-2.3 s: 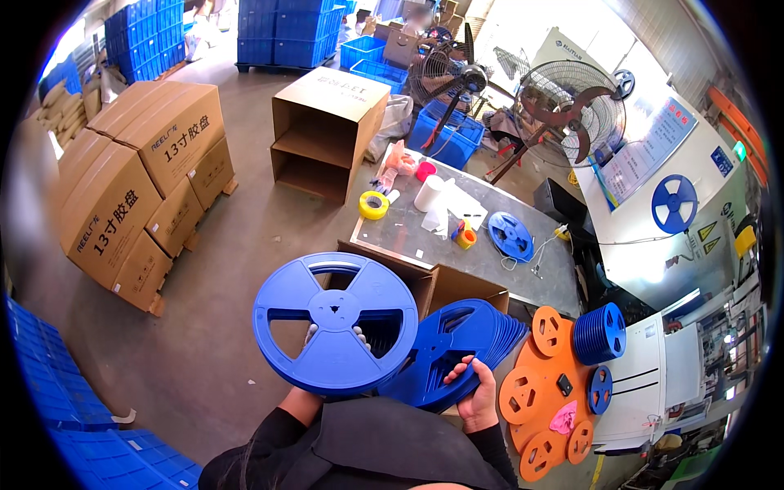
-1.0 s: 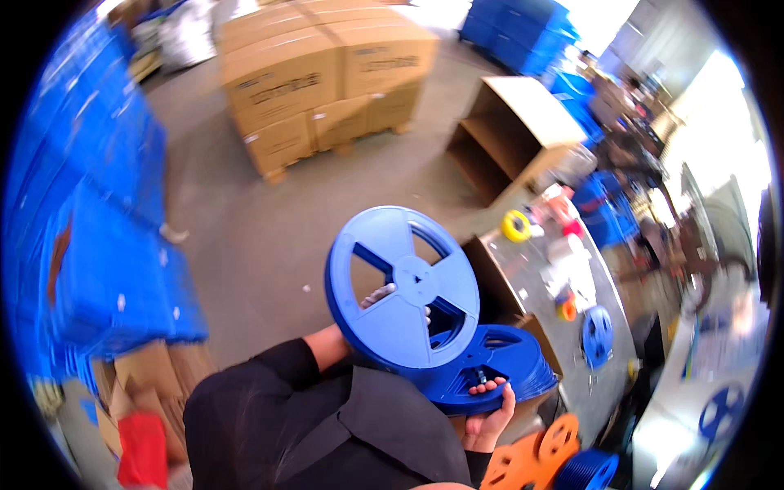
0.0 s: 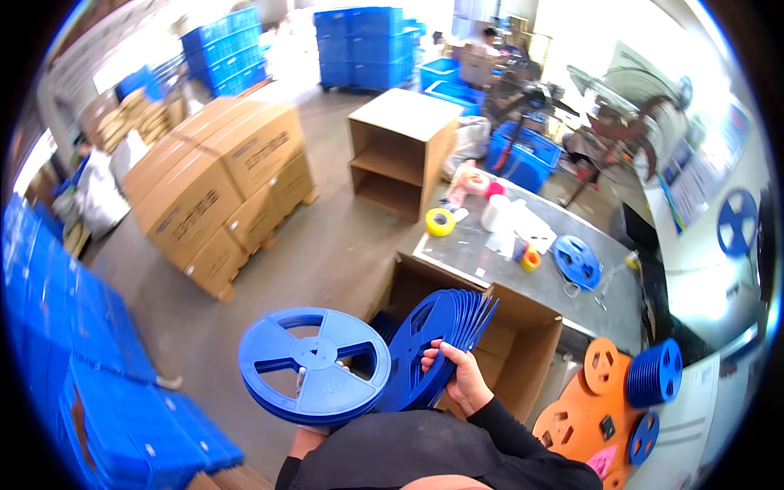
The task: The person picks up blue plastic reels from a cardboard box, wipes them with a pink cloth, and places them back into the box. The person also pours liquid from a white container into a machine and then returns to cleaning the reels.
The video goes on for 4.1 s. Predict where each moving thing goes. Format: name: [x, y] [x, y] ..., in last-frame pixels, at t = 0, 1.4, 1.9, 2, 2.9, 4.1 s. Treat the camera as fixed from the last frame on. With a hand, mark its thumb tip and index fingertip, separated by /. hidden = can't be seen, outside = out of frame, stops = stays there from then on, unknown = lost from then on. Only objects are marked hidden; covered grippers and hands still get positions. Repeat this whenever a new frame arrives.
blue plastic reel: hidden [374, 309] [398, 318] [402, 320] [415, 323] [426, 324]
stack of blue plastic reels: [431, 347] [475, 381] [480, 391] [482, 393] [485, 399] [485, 401]
right hand: [445, 344]/[436, 344] [512, 388]/[499, 387] [517, 401]/[505, 399] [518, 405]/[505, 403] [520, 417]/[509, 415] [521, 419]/[511, 416]

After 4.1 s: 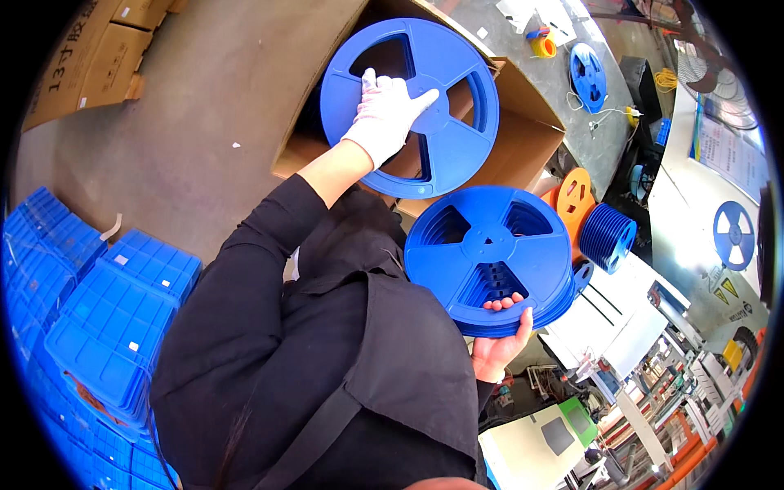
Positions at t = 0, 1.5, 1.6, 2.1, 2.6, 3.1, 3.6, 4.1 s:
blue plastic reel: [412, 108] [363, 85] [371, 79] [393, 91] hidden hidden hidden hidden
stack of blue plastic reels: [490, 257] [476, 259] [472, 258] [462, 265] [481, 257] [503, 259] [514, 260] [512, 295]
left hand: [402, 105]/[431, 90] [378, 97]/[369, 87] [383, 95]/[373, 79] [406, 93]/[397, 89] [333, 130]/[327, 132] [378, 145]/[380, 131] [471, 213]/[491, 188] [472, 206]/[488, 225]
right hand: [531, 309]/[518, 295] [519, 312]/[507, 299] [516, 309]/[503, 297] [500, 314]/[487, 304] [534, 324]/[515, 309] [548, 345]/[536, 327] [553, 346]/[541, 325] [536, 342]/[520, 321]

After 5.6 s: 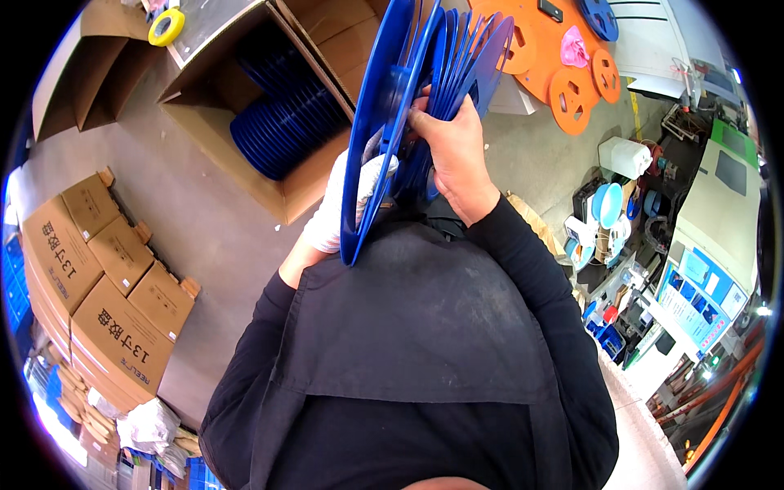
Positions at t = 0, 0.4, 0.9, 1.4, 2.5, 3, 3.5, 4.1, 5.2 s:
stack of blue plastic reels: [456, 80] [467, 108] [491, 116] [507, 99] [463, 61] [509, 107] [498, 109] [493, 94] [422, 49]
blue plastic reel: [386, 116] [303, 100] [309, 94] [240, 113] [398, 89] [303, 107] [304, 100] [269, 115] [341, 97]
left hand: [401, 153]/[401, 116] [305, 127]/[356, 102] [290, 106]/[351, 76] [213, 148]/[280, 94] [420, 110]/[405, 81] [282, 137]/[345, 100] [277, 122]/[338, 85] [241, 143]/[309, 97] [366, 106]/[400, 88]
right hand: [409, 111]/[425, 91] [500, 101]/[497, 93] [597, 127]/[561, 115] [632, 178]/[605, 157] [468, 108]/[443, 89] [563, 111]/[544, 92] [575, 130]/[556, 100] [605, 171]/[585, 120] [396, 144]/[401, 94]

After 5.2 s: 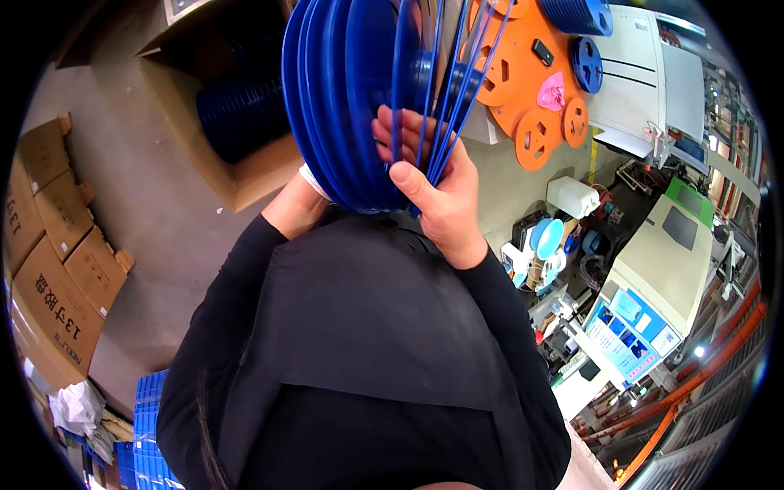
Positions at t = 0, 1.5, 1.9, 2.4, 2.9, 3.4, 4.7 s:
stack of blue plastic reels: [443, 80] [449, 140] [432, 133] [430, 139] [429, 131] [429, 88] [463, 93]
blue plastic reel: [337, 98] [257, 100] [216, 111] [232, 83] hidden hidden hidden
left hand: [362, 115]/[396, 103] [241, 109]/[282, 94] [213, 106]/[224, 108] [233, 75]/[243, 80] [214, 135]/[222, 141] [237, 134]/[243, 129] [368, 104]/[375, 72]
right hand: [395, 167]/[404, 114] [523, 139]/[502, 122] [503, 139]/[486, 130] [501, 145]/[484, 138] [500, 139]/[481, 130] [540, 150]/[517, 121] [511, 157]/[485, 123]

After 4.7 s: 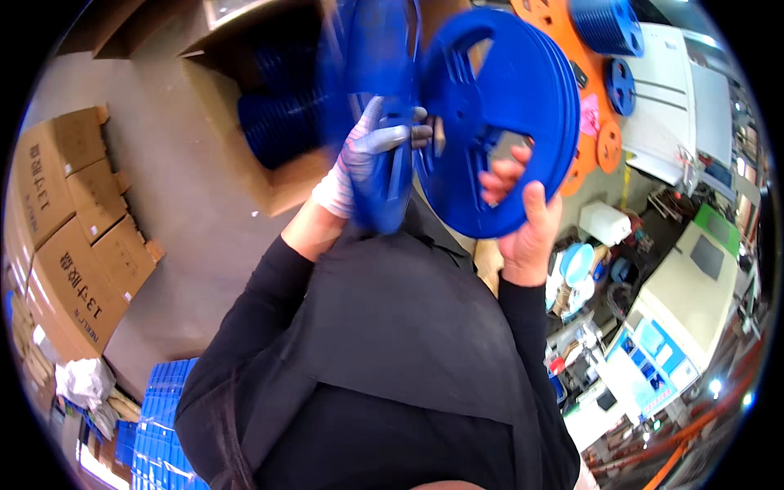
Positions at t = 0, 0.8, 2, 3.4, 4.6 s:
stack of blue plastic reels: [496, 120] [498, 159] [481, 128] [476, 153] [452, 155]
blue plastic reel: [371, 108] [321, 102] [229, 115] hidden hidden
left hand: [405, 126]/[413, 94] [289, 117]/[378, 94] [235, 123]/[270, 94] [255, 144]/[261, 146] [303, 138]/[295, 130]
right hand: [539, 185]/[516, 150] [564, 182]/[543, 163] [596, 205]/[575, 171] [576, 194]/[550, 173] [570, 208]/[534, 179]

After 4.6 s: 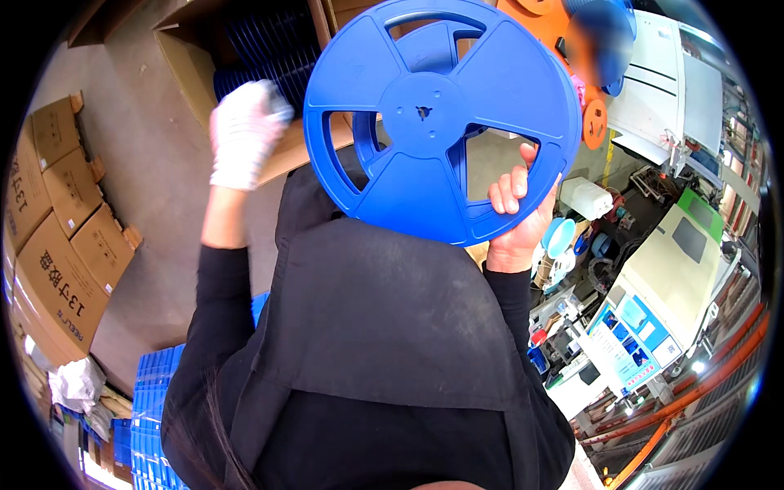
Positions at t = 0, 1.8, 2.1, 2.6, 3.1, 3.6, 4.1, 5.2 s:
stack of blue plastic reels: [439, 119] [489, 92] [483, 78] [462, 66] [334, 49] [298, 64] [259, 56] [239, 65]
blue plastic reel: hidden [281, 50] [222, 71] [204, 86] [322, 63] [299, 75] [262, 63] [225, 72]
left hand: [279, 105]/[271, 98] [250, 66]/[333, 39] [183, 113]/[263, 51] [192, 105]/[248, 64] [320, 70]/[368, 48] [268, 90]/[340, 66] [233, 76]/[293, 50] [217, 77]/[225, 81]
right hand: [564, 176]/[526, 144] [588, 152]/[560, 127] [573, 154]/[560, 131] [566, 133]/[546, 108] [282, 163]/[288, 81] [539, 103]/[533, 79] [500, 96]/[490, 81] [456, 146]/[451, 141]

